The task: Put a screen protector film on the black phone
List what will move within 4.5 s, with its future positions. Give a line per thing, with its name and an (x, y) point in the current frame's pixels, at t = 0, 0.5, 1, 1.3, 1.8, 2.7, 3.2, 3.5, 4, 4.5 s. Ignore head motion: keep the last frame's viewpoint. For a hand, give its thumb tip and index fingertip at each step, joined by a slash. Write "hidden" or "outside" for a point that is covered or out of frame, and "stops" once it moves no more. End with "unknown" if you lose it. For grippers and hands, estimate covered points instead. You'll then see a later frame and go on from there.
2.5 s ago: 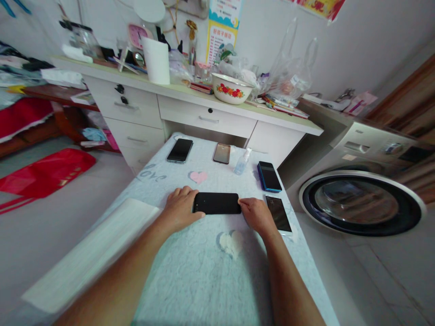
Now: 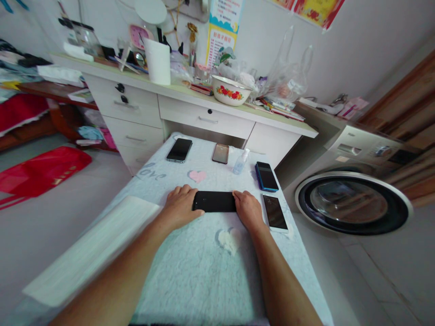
right hand: (235, 195)/(233, 195) (233, 204)/(229, 203) (237, 197)/(234, 194) (238, 201)/(233, 199) (240, 213)/(233, 212) (238, 199)/(232, 196) (235, 198)/(230, 196) (234, 205)/(227, 204) (233, 208)/(227, 208) (230, 209)/(228, 210)

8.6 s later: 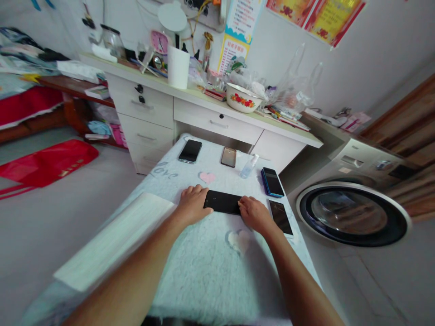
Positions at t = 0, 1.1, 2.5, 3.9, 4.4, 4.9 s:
right hand: (241, 204)/(241, 206) (241, 198)/(239, 202) (244, 196)/(242, 199) (242, 198)/(240, 200) (230, 201)/(228, 203) (244, 197)/(242, 199)

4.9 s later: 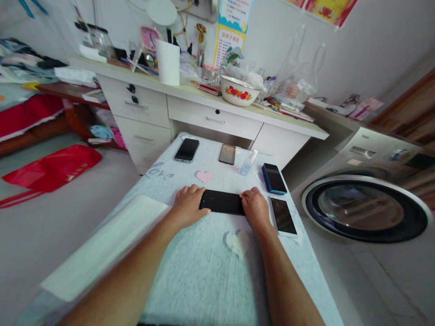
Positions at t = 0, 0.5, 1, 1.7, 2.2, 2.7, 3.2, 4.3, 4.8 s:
right hand: (244, 195)/(242, 198) (231, 196)/(229, 198) (234, 195)/(233, 198) (237, 199)/(235, 202) (244, 196)/(243, 199) (235, 197)/(234, 200) (225, 204)/(223, 207) (243, 197)/(243, 200) (241, 201)/(241, 206)

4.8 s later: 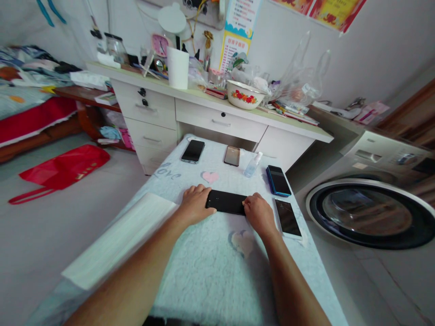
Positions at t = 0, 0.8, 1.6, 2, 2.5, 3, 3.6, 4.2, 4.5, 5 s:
right hand: (246, 202)/(245, 206) (234, 205)/(232, 207) (235, 203)/(233, 205) (231, 203)/(230, 205) (244, 199)/(243, 203) (251, 198)/(250, 202) (251, 198)/(249, 201) (236, 203)/(233, 204) (237, 205)/(233, 205) (242, 200)/(240, 202)

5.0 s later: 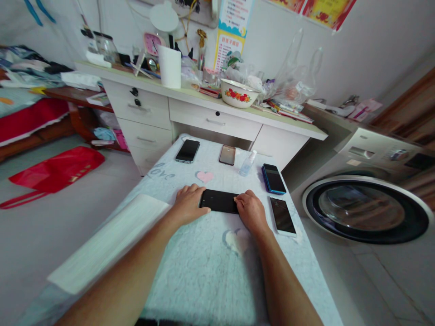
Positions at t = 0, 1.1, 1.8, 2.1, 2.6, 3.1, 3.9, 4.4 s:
right hand: (237, 199)/(235, 201) (231, 200)/(230, 203) (234, 199)/(233, 202) (237, 198)/(236, 201) (241, 196)/(239, 199) (225, 203)/(223, 205) (242, 194)/(240, 197) (241, 196)/(238, 198)

